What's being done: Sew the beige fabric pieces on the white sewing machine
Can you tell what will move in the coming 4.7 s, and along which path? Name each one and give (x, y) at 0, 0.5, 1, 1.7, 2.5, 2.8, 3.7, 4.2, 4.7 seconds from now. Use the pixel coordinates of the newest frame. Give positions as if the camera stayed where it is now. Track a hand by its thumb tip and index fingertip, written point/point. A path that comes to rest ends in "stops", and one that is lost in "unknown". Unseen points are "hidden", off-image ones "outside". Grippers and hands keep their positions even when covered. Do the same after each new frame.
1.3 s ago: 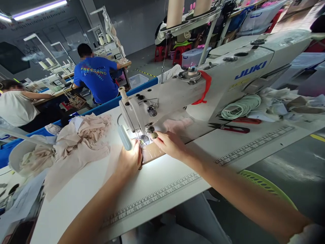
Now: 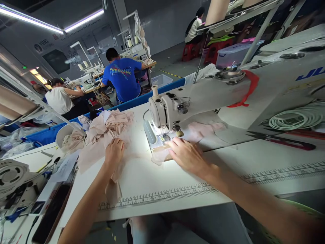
beige sheer fabric piece: (115, 183) (115, 183) (115, 183) (115, 183) (115, 183) (115, 183) (115, 183) (115, 183) (119, 172)
beige sheer fabric piece: (106, 150) (118, 171) (139, 170) (146, 166) (130, 162) stops
small pale pink fabric patch: (160, 156) (160, 157) (163, 156) (167, 154) (167, 154) (168, 152) hidden hidden (161, 154)
left hand: (122, 144)/(124, 145) (124, 151)/(122, 155) (152, 148)/(149, 152) (162, 148)/(159, 150) (163, 156)/(170, 152) (163, 158)/(168, 153) (163, 154)/(167, 149) (161, 150)/(165, 147) (151, 141)/(154, 140)
right hand: (171, 147)/(170, 150) (181, 159)/(172, 160) unknown

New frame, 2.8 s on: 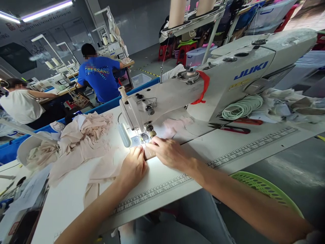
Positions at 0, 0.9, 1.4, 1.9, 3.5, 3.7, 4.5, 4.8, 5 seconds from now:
small pale pink fabric patch: (146, 151) hidden hidden (140, 154) hidden hidden hidden hidden hidden
small pale pink fabric patch: hidden hidden hidden hidden (167, 132) (179, 131) (166, 135) (142, 153) (138, 153)
left hand: (142, 158)/(146, 151) (142, 153)/(146, 148) (141, 150)/(144, 146) (130, 142)/(133, 140) (137, 233)/(137, 221) unknown
right hand: (158, 149)/(150, 148) (153, 135)/(153, 139) (153, 134)/(155, 141) (143, 154)/(142, 152) (175, 223)/(170, 226) (188, 140)/(186, 141) (177, 139)/(173, 136) (151, 152)/(150, 152) (145, 148)/(144, 152)

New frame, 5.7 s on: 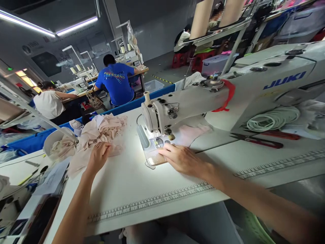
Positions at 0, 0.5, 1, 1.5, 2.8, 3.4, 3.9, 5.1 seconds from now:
beige sheer fabric piece: (94, 152) (134, 180) (141, 171) (142, 170) (135, 156) (136, 154) (136, 152) (122, 202)
left hand: (109, 147)/(110, 148) (151, 153)/(148, 157) (151, 152)/(151, 155) (151, 152)/(151, 155) (156, 157)/(158, 151) (155, 155)/(159, 149) (156, 155)/(159, 147) (125, 165)/(123, 169)

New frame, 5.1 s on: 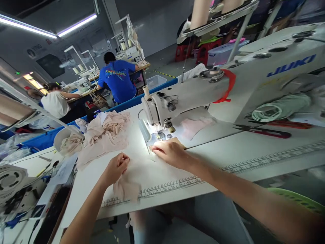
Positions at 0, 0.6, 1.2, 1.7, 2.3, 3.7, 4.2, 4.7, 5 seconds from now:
beige sheer fabric piece: (125, 188) (118, 160) stops
beige sheer fabric piece: hidden (103, 155) (129, 177) (123, 160) (143, 167) (132, 155) (131, 155) (130, 153) (129, 151)
small pale pink fabric patch: (155, 150) (157, 151) (155, 162) (154, 152) (159, 151) (163, 151) (162, 152) hidden hidden
left hand: (128, 158)/(127, 162) (118, 147)/(120, 149) (129, 160)/(128, 163) (129, 143)/(127, 147) (157, 146)/(153, 149) (159, 153)/(163, 150) (159, 155)/(164, 149) (158, 151)/(161, 145) (157, 149)/(160, 142)
right hand: (156, 149)/(157, 155) (167, 152)/(166, 158) (164, 170)/(160, 164) (160, 154)/(161, 152) (163, 149)/(165, 151) (168, 150)/(164, 149) (168, 150)/(162, 149) (177, 141)/(170, 143) (177, 141)/(169, 143)

